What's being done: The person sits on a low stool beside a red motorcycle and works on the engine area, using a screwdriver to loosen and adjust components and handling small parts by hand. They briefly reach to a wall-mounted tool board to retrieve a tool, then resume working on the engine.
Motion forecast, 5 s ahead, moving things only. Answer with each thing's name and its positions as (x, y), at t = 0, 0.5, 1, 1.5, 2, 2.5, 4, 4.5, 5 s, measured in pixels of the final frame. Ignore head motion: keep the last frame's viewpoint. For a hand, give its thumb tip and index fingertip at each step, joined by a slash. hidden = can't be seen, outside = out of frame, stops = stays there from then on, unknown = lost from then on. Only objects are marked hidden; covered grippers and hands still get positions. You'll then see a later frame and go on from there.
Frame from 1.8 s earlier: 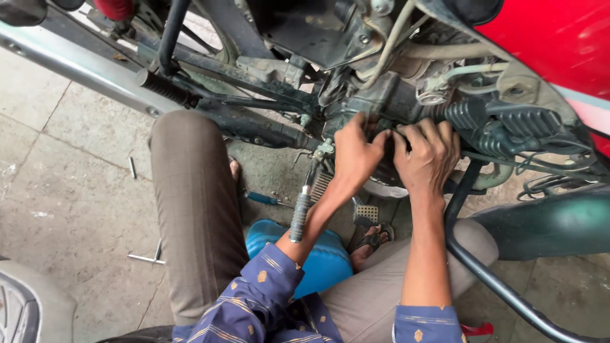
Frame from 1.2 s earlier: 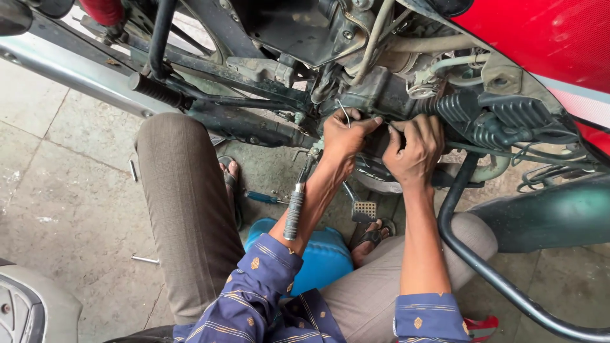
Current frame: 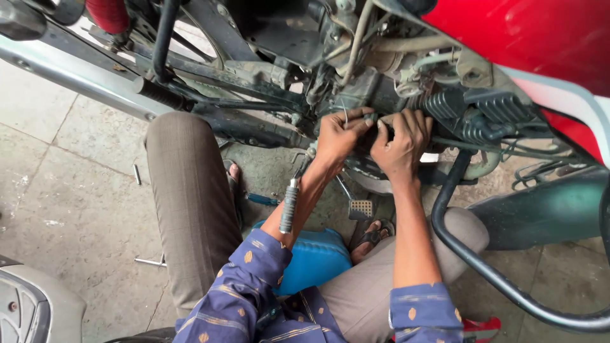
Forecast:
right hand: (380, 121)/(387, 126) (387, 133)/(388, 127) (384, 130)/(389, 130) (383, 125)/(389, 127) (375, 122)/(382, 127) (375, 122)/(379, 126) (383, 134)/(378, 122) (382, 130)/(385, 125) (378, 125)/(381, 123)

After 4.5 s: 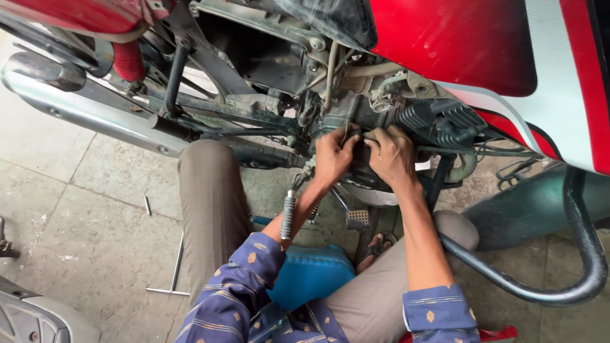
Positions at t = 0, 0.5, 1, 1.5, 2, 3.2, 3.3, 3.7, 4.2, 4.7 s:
left hand: (357, 137)/(356, 127) (357, 136)/(356, 126) (357, 141)/(355, 129) (356, 142)/(350, 131) (356, 141)/(349, 131) (348, 142)/(348, 134) (348, 142)/(348, 136) (351, 145)/(351, 139) (353, 146)/(351, 139) (352, 137)/(347, 131)

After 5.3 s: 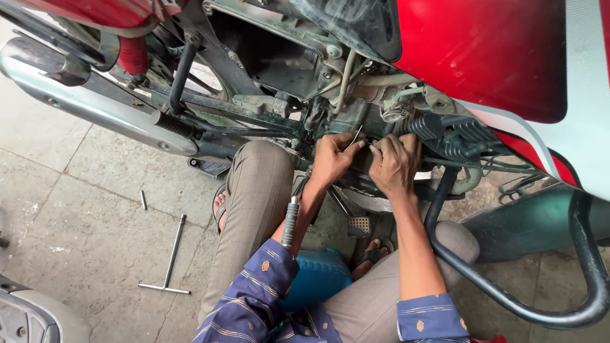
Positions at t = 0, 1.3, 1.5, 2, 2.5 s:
black clutch cable with bare wire end: (431, 160) hidden hidden (384, 135) (384, 135)
small steel spanner: hidden (419, 176) (376, 217) outside (372, 275)
left hand: (362, 144)/(361, 136) (355, 148)/(350, 139) (341, 185)/(346, 178) (362, 281)/(372, 257) (320, 233)/(331, 215)
right hand: (372, 148)/(380, 151) (375, 160)/(378, 158) (349, 218)/(348, 207) outside (388, 293)/(392, 295)

